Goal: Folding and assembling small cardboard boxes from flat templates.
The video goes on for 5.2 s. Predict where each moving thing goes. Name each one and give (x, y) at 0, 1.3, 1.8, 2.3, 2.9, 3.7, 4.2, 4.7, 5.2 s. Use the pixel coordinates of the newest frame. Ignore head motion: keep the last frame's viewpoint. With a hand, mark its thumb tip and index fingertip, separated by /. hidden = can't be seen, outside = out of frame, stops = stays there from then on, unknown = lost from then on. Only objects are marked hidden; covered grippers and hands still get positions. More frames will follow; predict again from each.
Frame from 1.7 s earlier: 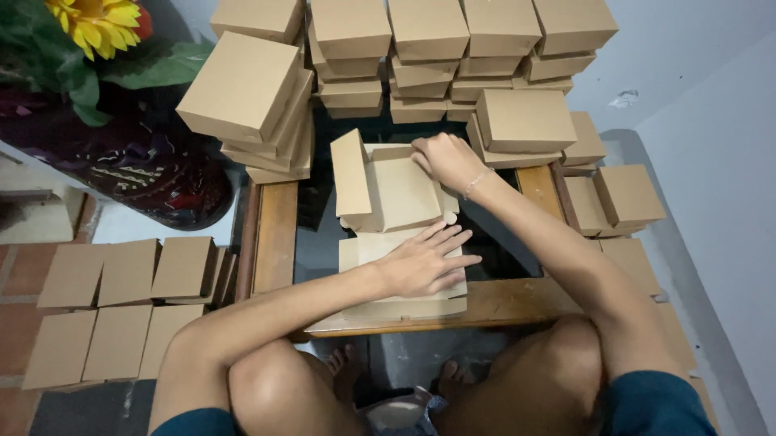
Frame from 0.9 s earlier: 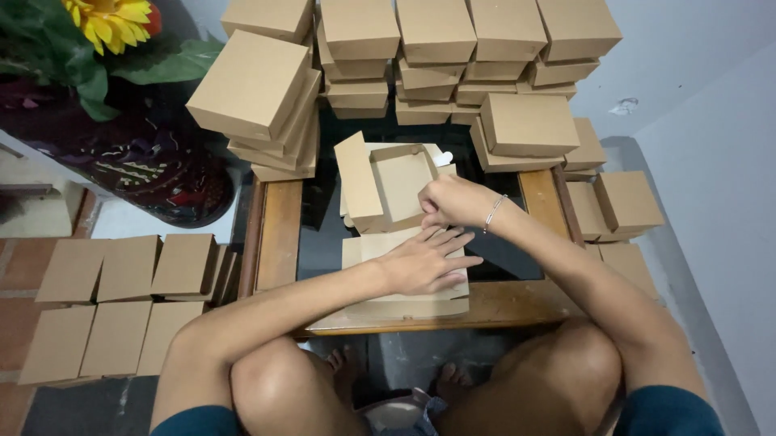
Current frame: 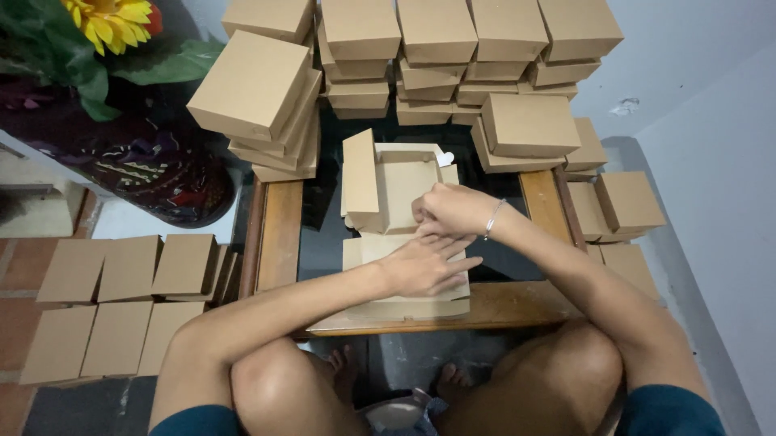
brown cardboard box: (394, 185) (396, 184) (405, 185) (411, 186) (405, 180) (391, 185) (434, 164) (446, 175) (433, 191)
left hand: (466, 281)/(484, 261) (462, 283)/(479, 266) (420, 195)/(413, 141) (419, 205)/(404, 155) (424, 229)/(400, 149) (392, 241)/(387, 146) (434, 212)/(414, 108) (448, 221)/(445, 148) (435, 221)/(435, 180)
right hand: (422, 237)/(427, 224) (431, 169)/(431, 166) (439, 170)/(439, 165) (439, 149)/(443, 149) (419, 156)/(415, 134) (414, 250)/(393, 162) (459, 223)/(436, 110) (461, 230)/(456, 123) (453, 236)/(442, 141)

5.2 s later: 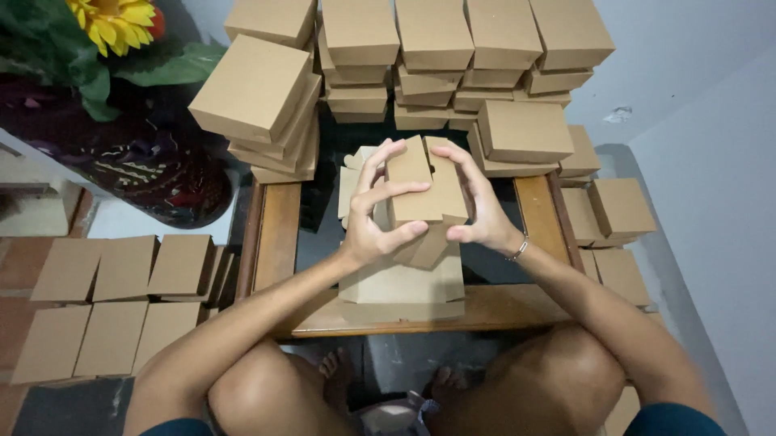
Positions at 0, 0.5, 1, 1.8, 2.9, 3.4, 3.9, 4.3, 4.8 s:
brown cardboard box: (426, 196) (424, 191) (417, 206) (420, 210) (433, 201) (412, 180) stops
left hand: (427, 226)/(428, 186) (431, 225)/(427, 190) (386, 160)/(382, 149) (409, 166)/(408, 151) (415, 141)/(402, 154) (416, 194)/(370, 141) (414, 205)/(377, 151) (410, 202)/(379, 149) (403, 201)/(382, 165)
right hand: (444, 241)/(435, 147) (446, 246)/(440, 144) (434, 261)/(429, 160) (436, 265)/(426, 161) (469, 168)/(436, 147) (431, 199)/(446, 141) (434, 200)/(447, 146) stops

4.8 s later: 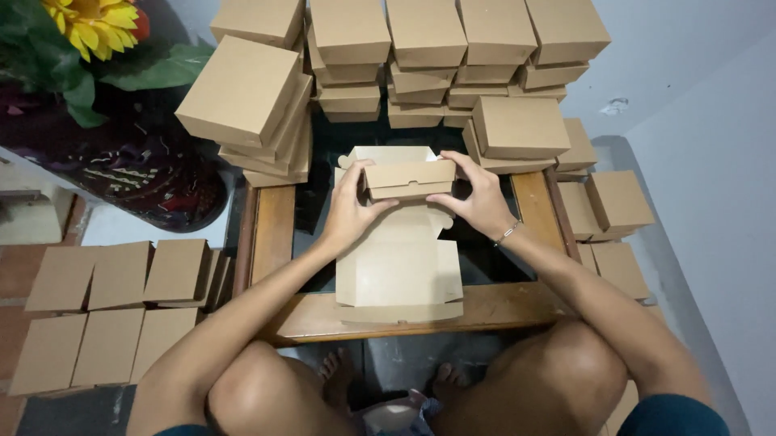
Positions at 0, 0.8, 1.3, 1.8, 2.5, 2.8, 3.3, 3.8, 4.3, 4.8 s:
left hand: (400, 203)/(377, 167) (387, 207)/(373, 177) (388, 208)/(383, 173) (416, 205)/(391, 152) (406, 211)/(387, 167) (409, 212)/(387, 165) (407, 206)/(383, 163) (406, 202)/(383, 185) (393, 207)/(378, 188) (405, 211)/(390, 166)
right hand: (431, 198)/(443, 151) (401, 195)/(392, 163) (392, 205)/(378, 181) (425, 193)/(441, 140) (420, 185)/(431, 138) (393, 194)/(398, 146) (403, 204)/(403, 163) (436, 183)/(443, 141) (382, 208)/(384, 161) (389, 207)/(379, 177)

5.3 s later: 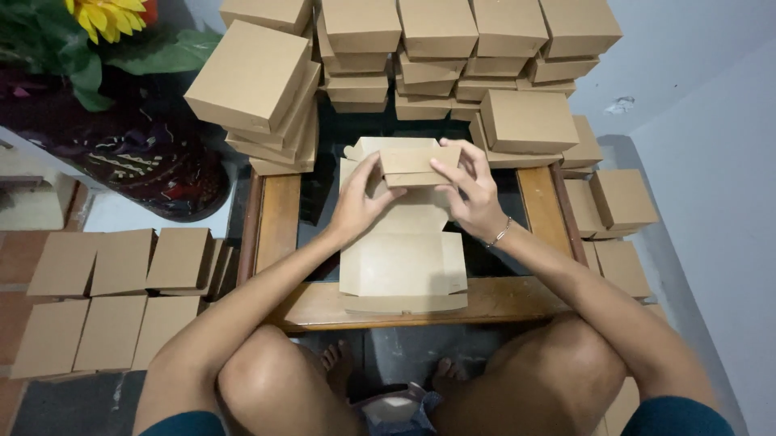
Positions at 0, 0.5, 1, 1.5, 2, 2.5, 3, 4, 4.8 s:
brown cardboard box: (420, 167) (406, 150) (443, 131) (540, 109) (543, 106) stops
left hand: (410, 191)/(390, 147) (399, 187)/(382, 152) (426, 181)/(411, 141) (535, 163)/(529, 116) (537, 148)/(516, 97) (546, 148)/(512, 97) (424, 156)/(427, 135) (396, 135)/(409, 132) (384, 150)/(393, 132)
right hand: (436, 184)/(432, 159) (425, 187)/(450, 143) (476, 169)/(505, 131) (593, 135)/(608, 110) (590, 127)/(602, 109) (592, 120)/(603, 101) (475, 183)/(476, 165) (406, 159)/(412, 132) (410, 161)/(412, 133)

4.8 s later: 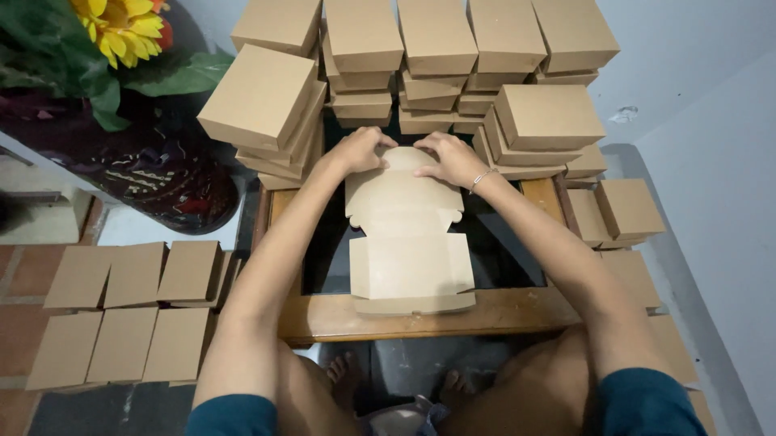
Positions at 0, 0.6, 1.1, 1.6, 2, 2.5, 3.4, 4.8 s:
left hand: (387, 164)/(396, 146) (387, 164)/(398, 143) (388, 167)/(396, 145) (380, 168)/(389, 150) (371, 166)/(386, 158) (386, 166)/(389, 166) (453, 214)/(433, 183) (466, 219)/(462, 185)
right hand: (413, 175)/(415, 147) (413, 175)/(415, 146) (416, 179)/(422, 145) (426, 171)/(430, 153) (432, 171)/(434, 169) (432, 171)/(430, 173) (434, 176)/(428, 174) (408, 173)/(410, 164)

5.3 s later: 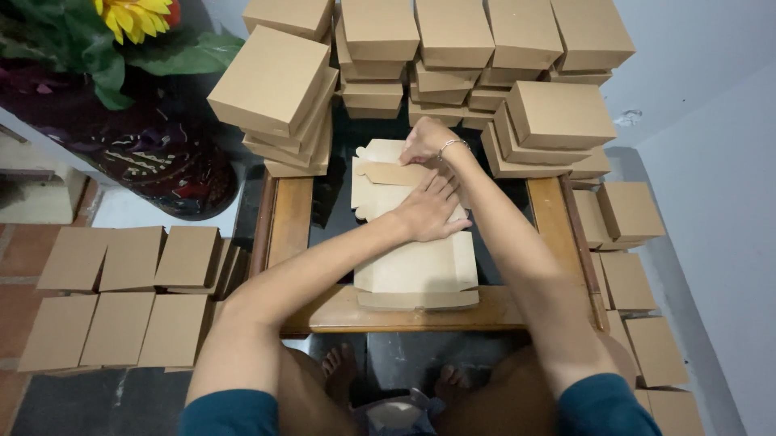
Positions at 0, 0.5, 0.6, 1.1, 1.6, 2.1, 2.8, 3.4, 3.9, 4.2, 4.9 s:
left hand: (472, 224)/(459, 194) (470, 224)/(472, 206) (470, 222)/(471, 204) (470, 225)/(468, 206) (477, 224)/(480, 196) (433, 159)/(434, 145) (434, 151)/(437, 149) (434, 147)/(435, 158) (423, 193)/(427, 164) (416, 180)/(422, 170) (412, 167)/(412, 162)
right hand: (396, 170)/(404, 158) (381, 169)/(390, 161) (376, 168)/(385, 160) (395, 167)/(403, 160) (446, 166)/(442, 167) (443, 162)/(446, 155) (435, 154)/(438, 150) (429, 164)/(428, 161) (431, 197)/(436, 169) (427, 220)/(430, 210) (404, 249)/(407, 214)

